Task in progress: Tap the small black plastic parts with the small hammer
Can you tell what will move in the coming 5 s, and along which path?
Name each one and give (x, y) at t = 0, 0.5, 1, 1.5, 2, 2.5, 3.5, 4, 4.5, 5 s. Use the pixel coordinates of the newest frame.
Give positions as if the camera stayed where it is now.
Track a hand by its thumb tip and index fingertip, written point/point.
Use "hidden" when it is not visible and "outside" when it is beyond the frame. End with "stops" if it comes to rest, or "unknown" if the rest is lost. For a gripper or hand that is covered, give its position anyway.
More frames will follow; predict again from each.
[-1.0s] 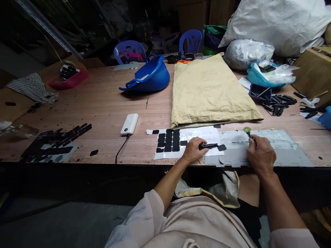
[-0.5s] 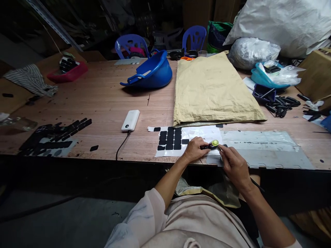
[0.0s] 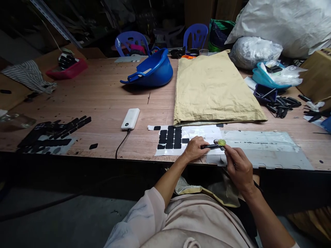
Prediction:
small hammer with yellow-green head: (224, 149) (247, 140) (254, 139) (254, 140) (254, 140) (254, 140) (255, 140) (237, 141) (221, 146) (223, 147)
slim black plastic part: (209, 146) (211, 146) (210, 147) (203, 178) hidden hidden hidden hidden hidden hidden
left hand: (208, 149)/(210, 147) (207, 149)/(209, 146) (209, 149)/(209, 146) (206, 183)/(206, 179) (199, 123)/(200, 128) (199, 111)/(199, 109) (208, 147)/(208, 143) stops
right hand: (227, 153)/(222, 144) (247, 142)/(246, 135) (254, 141)/(253, 137) (253, 141)/(253, 137) (254, 141)/(253, 136) (254, 141)/(253, 137) (253, 141)/(254, 137) (236, 145)/(233, 139) (222, 151)/(216, 141) (225, 150)/(220, 142)

